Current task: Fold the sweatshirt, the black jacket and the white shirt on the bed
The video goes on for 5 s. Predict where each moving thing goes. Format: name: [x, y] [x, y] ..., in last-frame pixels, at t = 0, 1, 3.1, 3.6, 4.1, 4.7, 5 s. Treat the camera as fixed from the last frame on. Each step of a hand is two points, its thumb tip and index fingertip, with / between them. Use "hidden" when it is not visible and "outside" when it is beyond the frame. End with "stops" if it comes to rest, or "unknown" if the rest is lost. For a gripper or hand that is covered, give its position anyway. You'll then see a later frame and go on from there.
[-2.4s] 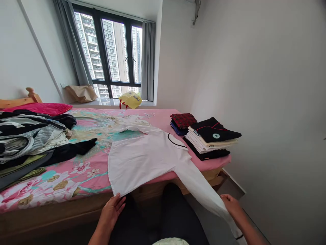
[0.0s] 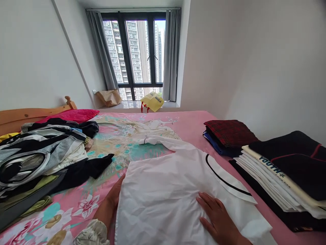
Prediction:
white shirt with black trim: [173, 194] [177, 182] [183, 183] [185, 184] [193, 180] [192, 176] [196, 179]
left hand: [129, 175]/[132, 173] [138, 161]/[133, 163] unknown
right hand: [203, 219]/[197, 199] [203, 215]/[197, 195] [216, 207]/[213, 195] [265, 212]/[267, 218] [265, 194]/[261, 191] [242, 178]/[243, 182] [243, 179]/[243, 182]

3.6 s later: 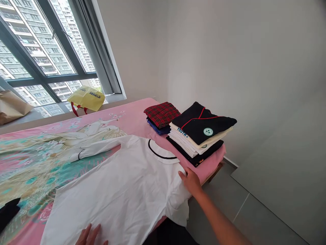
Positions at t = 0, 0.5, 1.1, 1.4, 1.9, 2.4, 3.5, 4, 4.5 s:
white shirt with black trim: [122, 187] [127, 180] [130, 174] [135, 174] [139, 164] [141, 162] [126, 175] [124, 195] [120, 213]
right hand: [180, 172]/[183, 174] [179, 160]/[178, 158] [170, 153]/[171, 155] [171, 153]/[172, 156] [172, 154]/[173, 156] [173, 152]/[172, 154] [171, 157]/[169, 152] [195, 201]/[195, 197] unknown

